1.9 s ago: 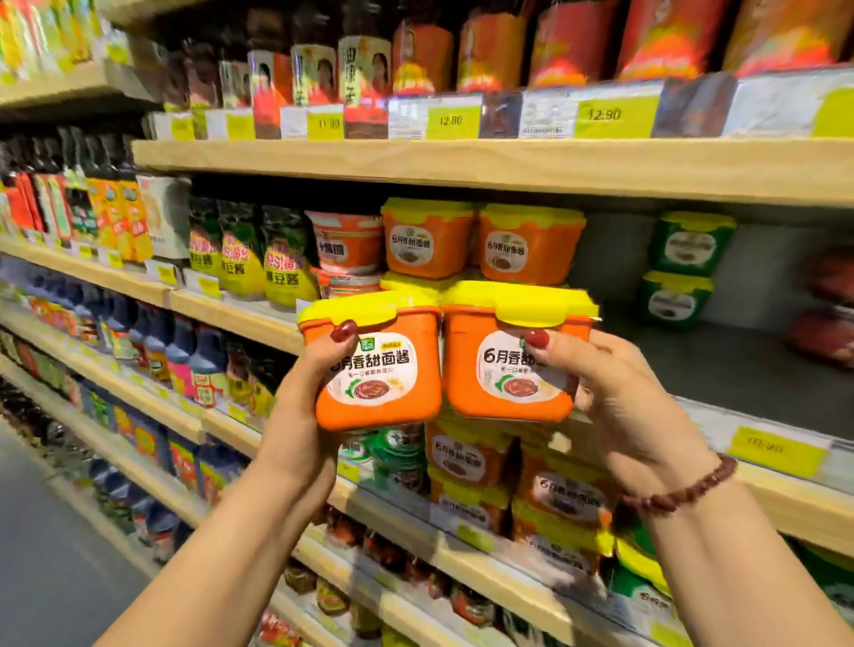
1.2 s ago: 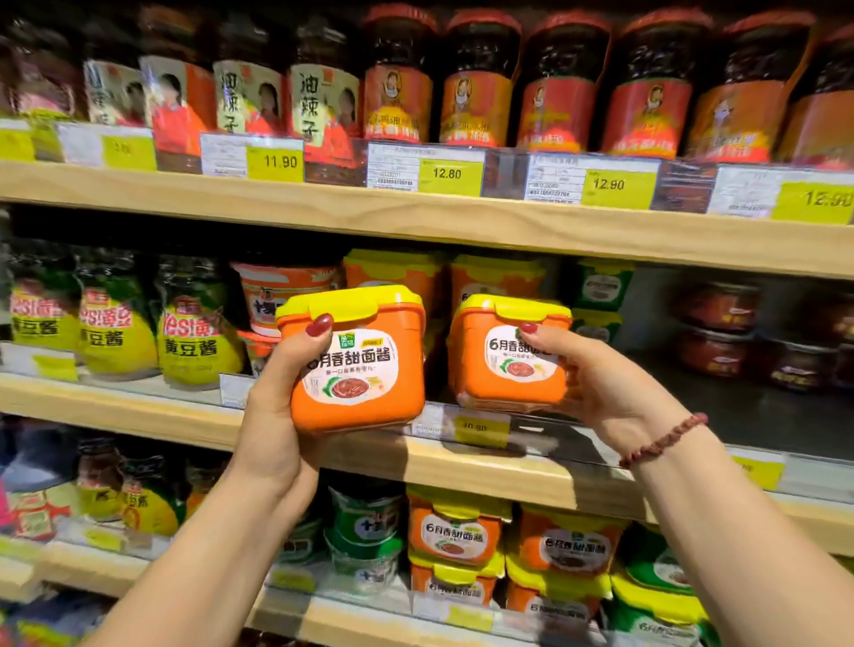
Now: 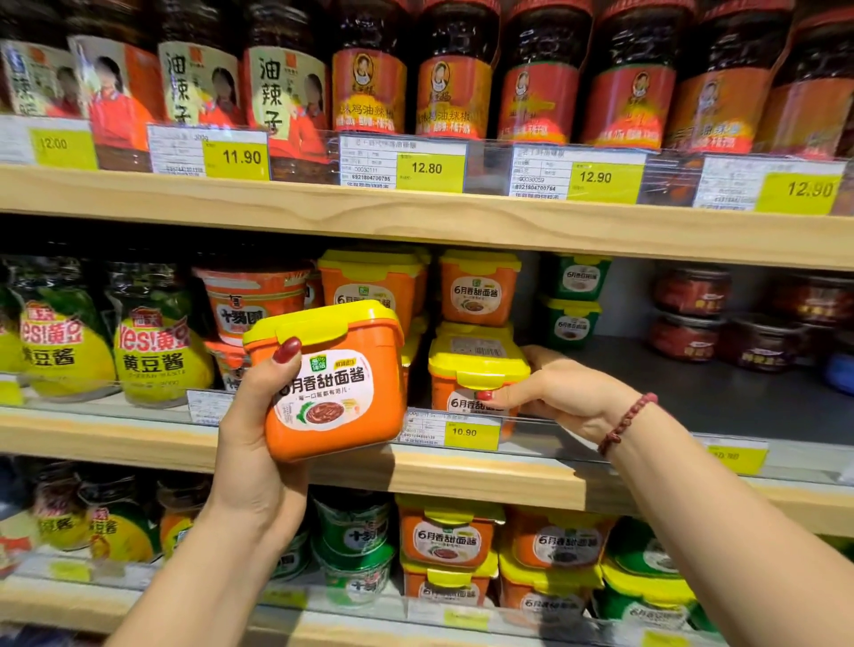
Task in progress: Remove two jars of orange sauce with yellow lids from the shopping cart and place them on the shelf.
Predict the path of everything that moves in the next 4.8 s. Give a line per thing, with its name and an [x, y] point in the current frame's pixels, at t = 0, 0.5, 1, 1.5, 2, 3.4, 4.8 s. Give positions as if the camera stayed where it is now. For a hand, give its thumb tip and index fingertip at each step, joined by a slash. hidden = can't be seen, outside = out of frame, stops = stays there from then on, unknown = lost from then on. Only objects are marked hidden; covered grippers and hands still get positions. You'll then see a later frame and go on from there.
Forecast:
orange sauce tub with yellow lid: [330, 380] [335, 382] [437, 344] [489, 306] [500, 304] [482, 301] hidden
left hand: [301, 349]/[331, 344] [307, 362]/[341, 356] [441, 341]/[439, 316] [477, 277]/[454, 341] [463, 324]/[461, 290] [441, 363]/[440, 324] outside
right hand: [485, 404]/[480, 367] [498, 393]/[498, 374] [499, 404]/[481, 326] [509, 346]/[524, 288] [522, 333]/[524, 301] [499, 322]/[509, 300] unknown

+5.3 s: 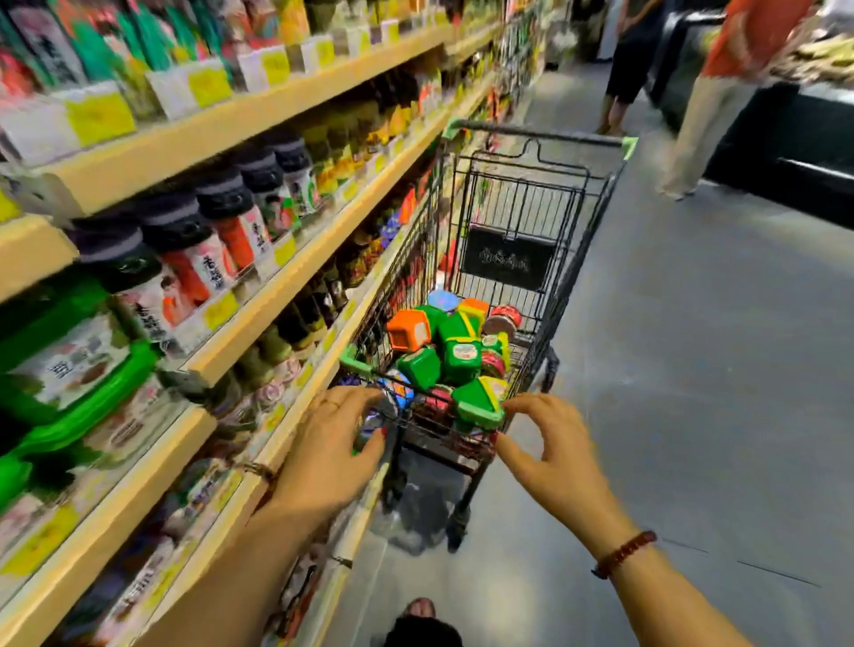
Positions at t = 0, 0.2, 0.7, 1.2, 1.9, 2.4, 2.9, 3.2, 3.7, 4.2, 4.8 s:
orange sauce tub with yellow lid: [408, 330] [408, 330] [408, 330] [408, 330] [407, 324] [435, 290] [445, 281] [437, 279] [426, 284] [427, 290] [416, 296]
left hand: [380, 427]/[386, 393] [392, 366]/[395, 341] [404, 307]/[402, 291] [398, 306]/[392, 297] [396, 314]/[393, 311] [405, 296]/[409, 298] [432, 269]/[446, 292] [424, 269]/[433, 283] [419, 266]/[416, 293] [419, 271]/[414, 300] [407, 275]/[403, 306]
right hand: [495, 434]/[497, 415] [477, 370]/[481, 351] [458, 300]/[461, 288] [423, 301]/[428, 298] [407, 323]/[417, 320] [440, 286]/[437, 288] [456, 262]/[446, 278] [459, 277]/[456, 277] [476, 299]/[472, 293] [465, 315]/[477, 302] [471, 302]/[487, 296]

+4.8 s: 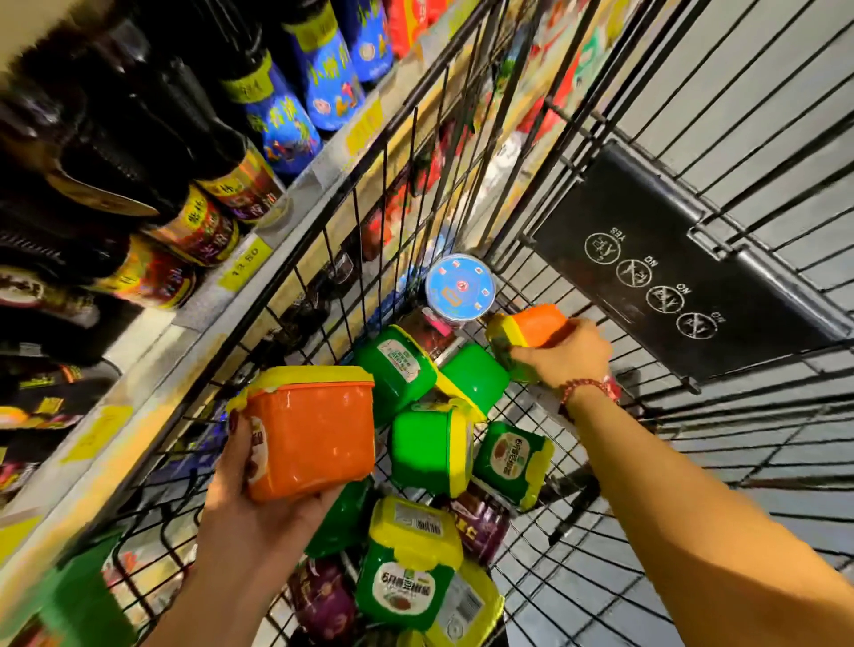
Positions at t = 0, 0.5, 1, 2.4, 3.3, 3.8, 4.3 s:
orange sauce tub with yellow lid: [307, 431] [272, 433] hidden hidden hidden hidden hidden
orange sauce tub with yellow lid: [530, 334] [504, 381] outside hidden hidden hidden hidden
left hand: [246, 430]/[297, 395] [159, 457]/[281, 379] unknown
right hand: [510, 345]/[556, 332] [545, 365]/[509, 349] unknown

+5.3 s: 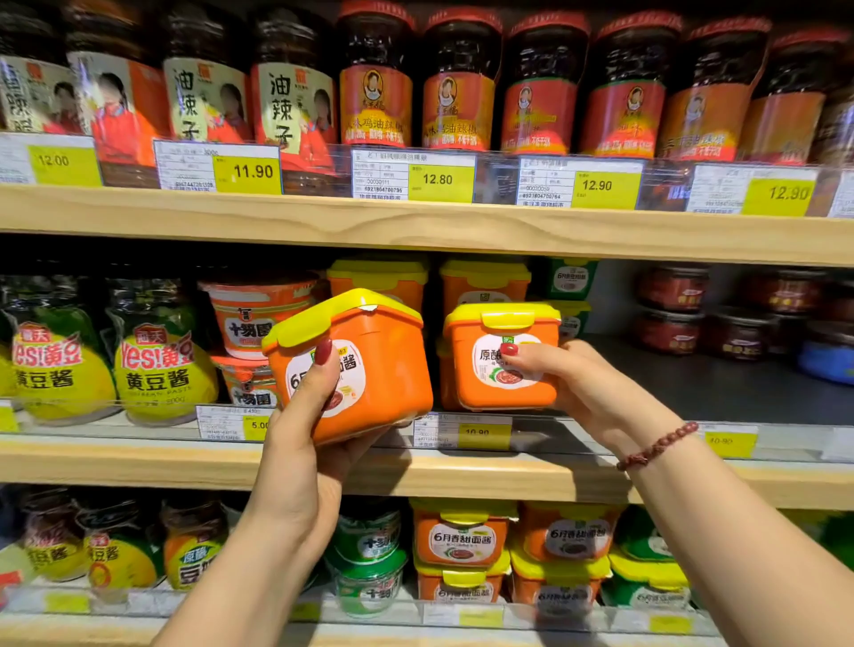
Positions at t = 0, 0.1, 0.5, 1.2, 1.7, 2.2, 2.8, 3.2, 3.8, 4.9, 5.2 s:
orange sauce tub with yellow lid: [351, 367] [346, 366] [337, 360] [343, 370] [339, 375] [348, 380] [366, 372] [404, 353] [452, 323] [489, 315] [489, 314]
orange sauce tub with yellow lid: [503, 356] [499, 356] [490, 365] [488, 367] [487, 369] [486, 379] [485, 380] [496, 380] [488, 397] stops
left hand: [353, 354]/[355, 337] [340, 351]/[349, 340] [330, 348]/[340, 342] [340, 371]/[343, 339] [341, 357]/[343, 348] [324, 376]/[340, 352] [345, 365]/[353, 342] [424, 354]/[403, 325] [478, 319]/[432, 300] [479, 323]/[464, 339] [487, 316]/[477, 331]
right hand: [494, 363]/[491, 356] [501, 363]/[490, 359] [493, 376]/[479, 354] [487, 381]/[489, 344] [485, 402]/[500, 341] [488, 415]/[481, 363] [485, 415]/[468, 381] [490, 412]/[503, 350] [506, 381]/[506, 293] [523, 344]/[510, 300] [518, 328]/[498, 309]

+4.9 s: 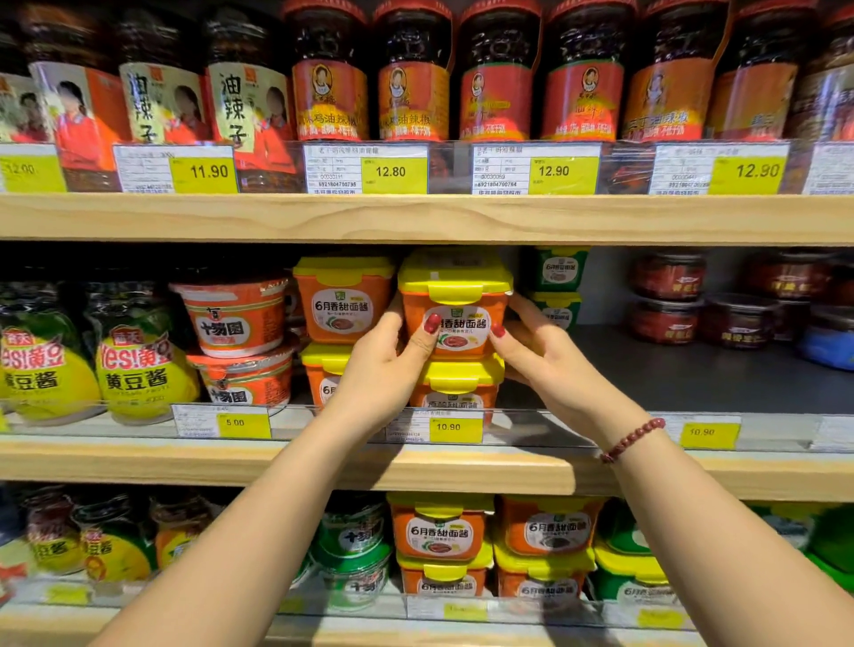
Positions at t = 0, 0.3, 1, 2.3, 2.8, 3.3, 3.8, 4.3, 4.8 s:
orange sauce tub with yellow lid: [455, 307] [456, 305] [504, 300] [459, 306] [459, 303] [457, 306] [457, 306] [452, 306] [439, 306]
left hand: [440, 315]/[432, 332] [445, 307]/[443, 323] [504, 290]/[492, 309] [436, 310]/[433, 322] [416, 319]/[428, 317] [415, 317]/[428, 317] [414, 317]/[426, 313] [413, 322]/[425, 317] [420, 346]/[404, 320]
right hand: [487, 335]/[480, 291] [481, 319]/[468, 301] [532, 310]/[510, 303] [482, 308]/[472, 300] [481, 316]/[470, 310] [474, 318]/[464, 310] [479, 318]/[468, 310] [476, 320]/[471, 307] [490, 347]/[492, 325]

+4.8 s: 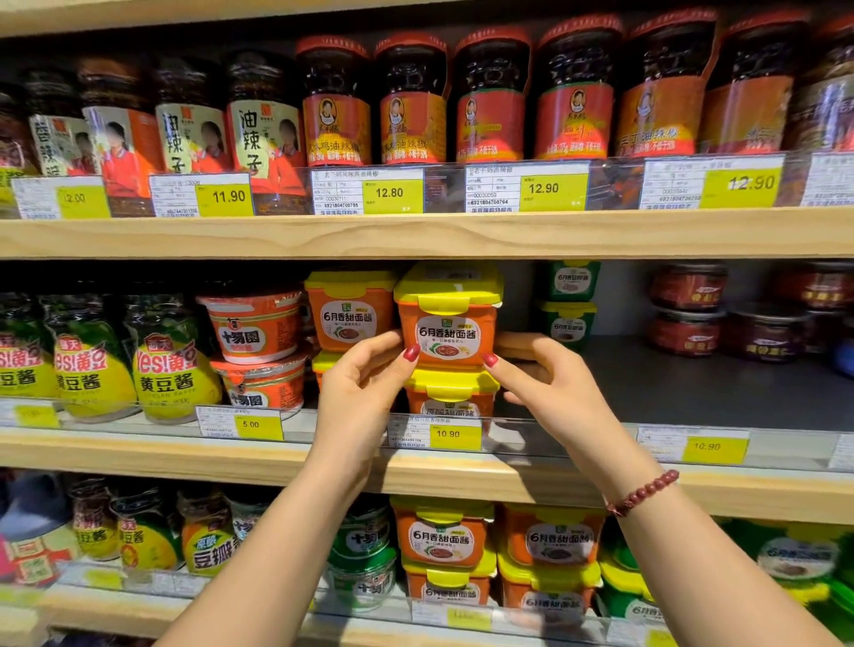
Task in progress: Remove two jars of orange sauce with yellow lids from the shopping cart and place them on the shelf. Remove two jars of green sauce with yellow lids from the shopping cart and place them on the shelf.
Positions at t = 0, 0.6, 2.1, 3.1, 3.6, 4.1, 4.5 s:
left hand: [416, 356]/[405, 331] [431, 371]/[399, 324] [437, 405]/[427, 378] outside unknown
right hand: [486, 357]/[491, 336] [456, 391]/[475, 353] [507, 398]/[512, 371] outside unknown

